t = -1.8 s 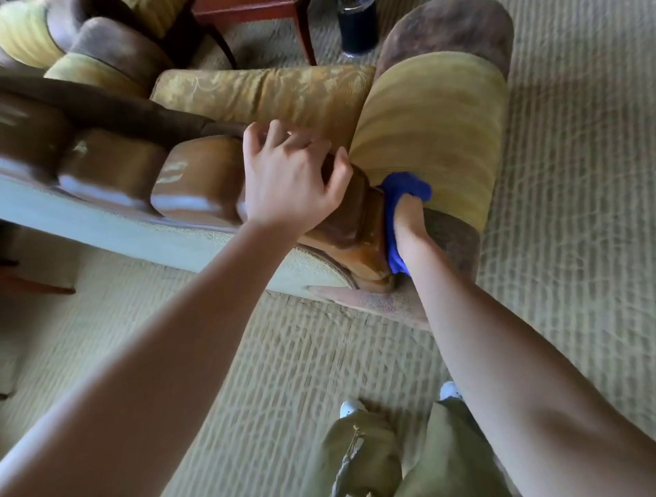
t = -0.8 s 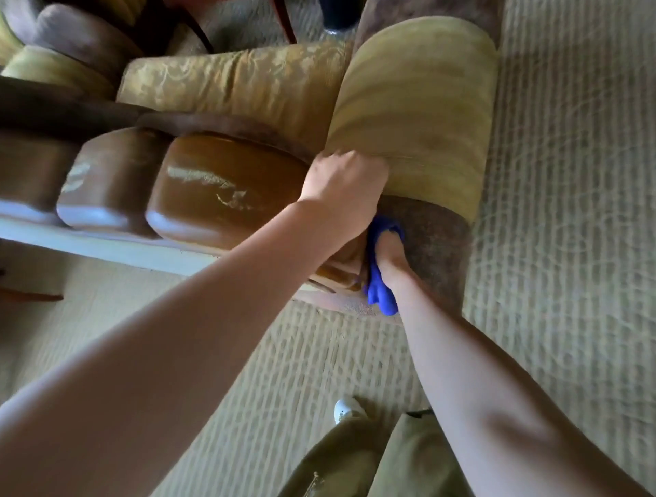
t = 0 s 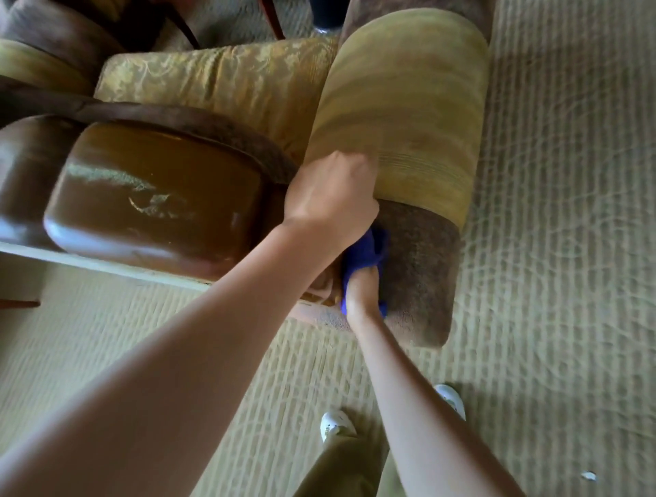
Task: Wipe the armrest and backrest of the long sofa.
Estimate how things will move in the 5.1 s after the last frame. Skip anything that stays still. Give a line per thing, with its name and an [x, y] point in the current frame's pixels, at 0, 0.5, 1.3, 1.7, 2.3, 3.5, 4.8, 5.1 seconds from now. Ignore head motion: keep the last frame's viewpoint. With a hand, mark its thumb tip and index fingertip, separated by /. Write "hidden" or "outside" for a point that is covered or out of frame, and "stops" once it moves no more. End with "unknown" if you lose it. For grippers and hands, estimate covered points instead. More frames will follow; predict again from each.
blue cleaning cloth: hidden hidden [220, 319] [236, 304] [235, 316] [144, 190] [243, 192] [232, 177]
left hand: [352, 175]/[368, 161] [304, 193]/[345, 181] outside/[57, 136] [11, 224]/[85, 173] outside/[47, 171] outside/[11, 129] [45, 145]/[72, 141] [36, 155]/[56, 152]

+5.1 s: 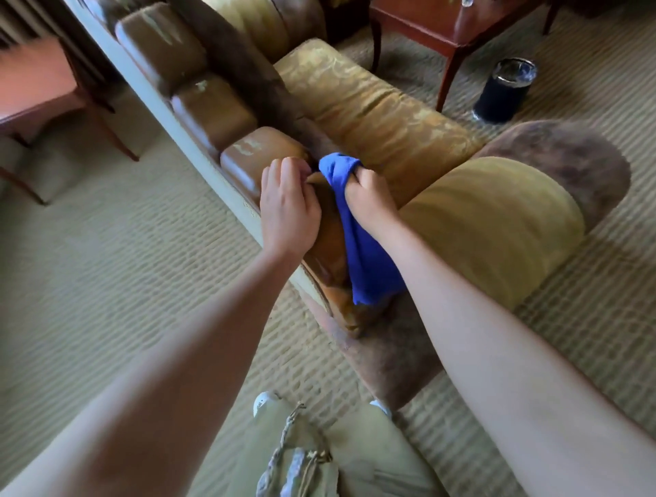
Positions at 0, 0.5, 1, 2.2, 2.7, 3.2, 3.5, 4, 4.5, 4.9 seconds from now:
blue cleaning cloth: [361, 234] [365, 232] [372, 250] [353, 232] [371, 263] [359, 236] [375, 274] [335, 238] [333, 260] [302, 247]
left hand: [299, 182]/[303, 180] [298, 183]/[303, 180] [299, 181]/[305, 184] [293, 185]/[305, 186] [291, 182]/[303, 183] [290, 181]/[305, 178] [320, 166]/[339, 172] [352, 190]/[366, 203] [354, 206]/[373, 197] [354, 217]/[370, 210]
right hand: [338, 166]/[335, 177] [344, 177]/[351, 182] [365, 206]/[359, 211] [330, 166]/[334, 167] [378, 218]/[377, 222] [352, 166]/[352, 182] [398, 211]/[393, 210] [321, 240]/[324, 243] [340, 259]/[357, 261] [291, 228]/[303, 238]

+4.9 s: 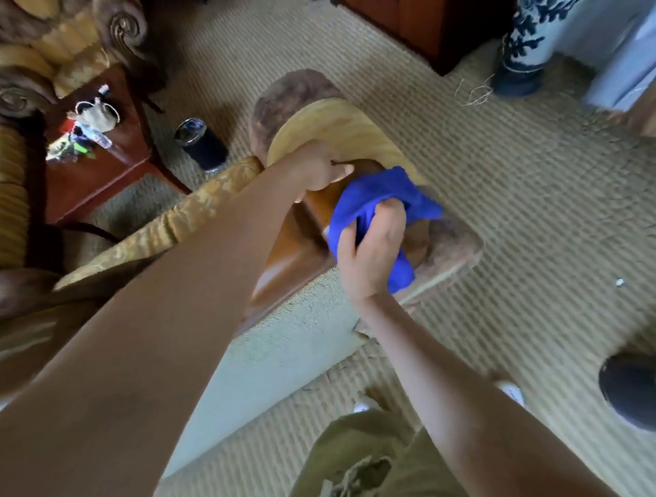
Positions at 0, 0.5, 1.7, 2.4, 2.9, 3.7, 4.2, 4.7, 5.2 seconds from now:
blue cleaning cloth: [377, 205] [395, 212] [353, 266] [351, 261] [349, 268] [395, 257] [403, 263] [397, 280] [391, 261]
left hand: [351, 163]/[340, 163] [336, 156]/[332, 171] [333, 157]/[331, 164] [334, 155]/[330, 159] [332, 157]/[328, 160] [332, 159]/[329, 160] [330, 160]/[326, 158] [326, 165]/[322, 162] [328, 165]/[324, 167]
right hand: [355, 215]/[366, 208] [402, 203]/[400, 197] [350, 279]/[353, 278] [341, 279]/[348, 277] [341, 278]/[348, 272] [400, 253]/[398, 250] [426, 249]/[425, 240] [410, 270]/[406, 257] [405, 251]/[402, 247]

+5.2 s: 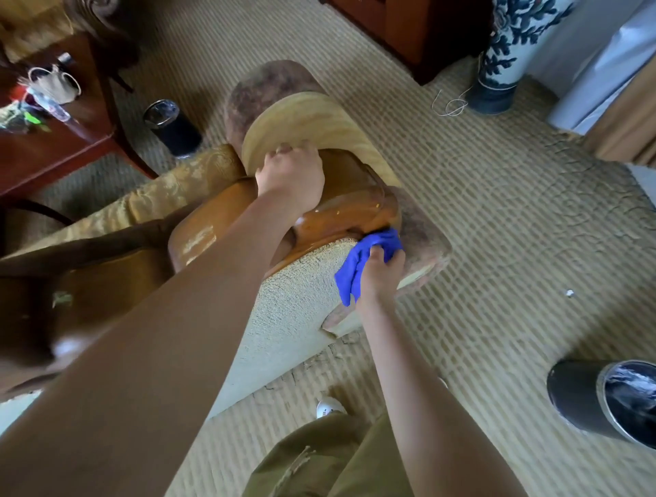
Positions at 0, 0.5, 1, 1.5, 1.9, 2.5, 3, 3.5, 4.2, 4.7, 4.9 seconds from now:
blue cleaning cloth: [363, 258] [357, 248] [297, 204] [286, 204] [293, 215] [313, 271] [296, 281] [241, 248] [217, 242] [220, 271] [201, 240]
left hand: [305, 151]/[301, 154] [305, 154]/[299, 153] [198, 157]/[214, 141] [183, 178]/[204, 157] [188, 184]/[207, 166] [211, 194]/[230, 188] [205, 206]/[220, 188] [59, 189]/[82, 163] [101, 242]/[129, 218] [95, 258]/[119, 238] [101, 251]/[126, 233]
right hand: [378, 249]/[375, 244] [365, 243]/[360, 247] [255, 171]/[260, 185] [256, 196]/[268, 200] [245, 165]/[255, 167] [317, 278]/[315, 291] [300, 281]/[302, 289] [204, 236]/[206, 228] [175, 241]/[185, 234] [166, 230]/[171, 233] [172, 265]/[182, 250]

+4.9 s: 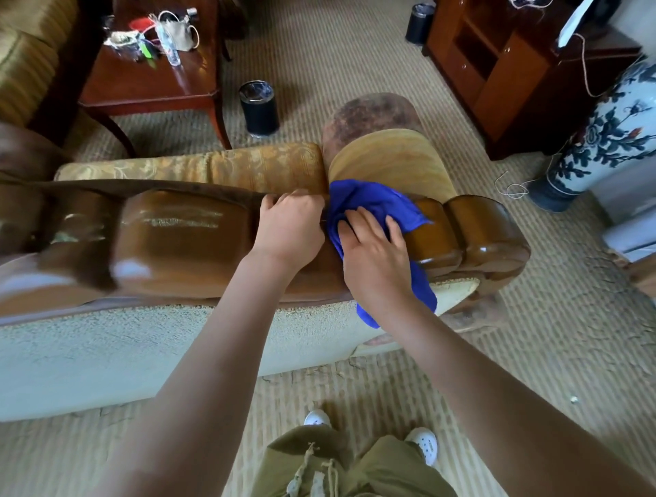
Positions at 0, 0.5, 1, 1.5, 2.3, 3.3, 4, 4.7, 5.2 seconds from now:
blue cleaning cloth: [379, 236] [379, 236] [369, 249] [392, 297] [347, 315] [381, 307] [408, 287] [362, 255] [374, 248]
left hand: [304, 213]/[318, 205] [318, 195]/[335, 187] [369, 215]/[378, 209] [345, 244]/[345, 222] [321, 281]/[311, 252] [329, 288]/[315, 263] [319, 250]/[318, 223] [312, 213]/[322, 196] [354, 204]/[358, 204]
right hand: [355, 247]/[348, 235] [358, 259]/[346, 241] [365, 282]/[349, 278] [432, 295]/[407, 291] [374, 320]/[370, 312] [402, 319]/[389, 317] [403, 258]/[392, 261] [340, 209]/[344, 210] [359, 203]/[362, 216]

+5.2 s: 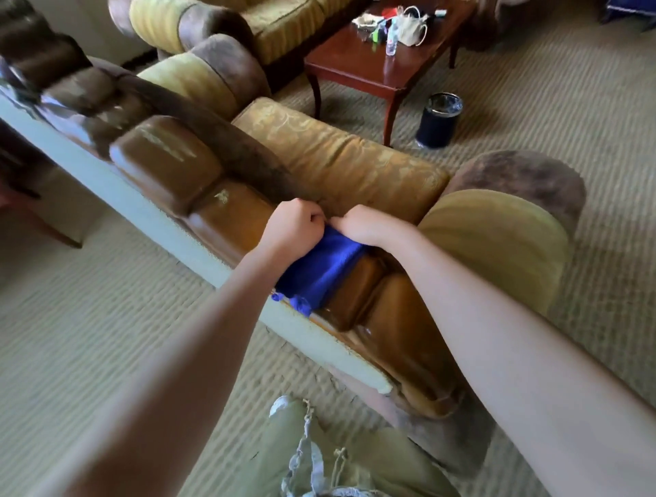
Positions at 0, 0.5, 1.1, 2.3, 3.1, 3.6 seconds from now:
blue cleaning cloth: [318, 266] [375, 296] [332, 277] [270, 262] [228, 235] [212, 222]
left hand: [311, 213]/[325, 219] [367, 236]/[377, 236] [294, 237]/[308, 227] [189, 257]/[193, 239] [150, 158]/[164, 154] [145, 167]/[165, 165]
right hand: [326, 218]/[336, 236] [391, 256]/[395, 277] [326, 230]/[324, 240] [243, 231]/[232, 206] [209, 209]/[215, 192] [194, 246]/[197, 246]

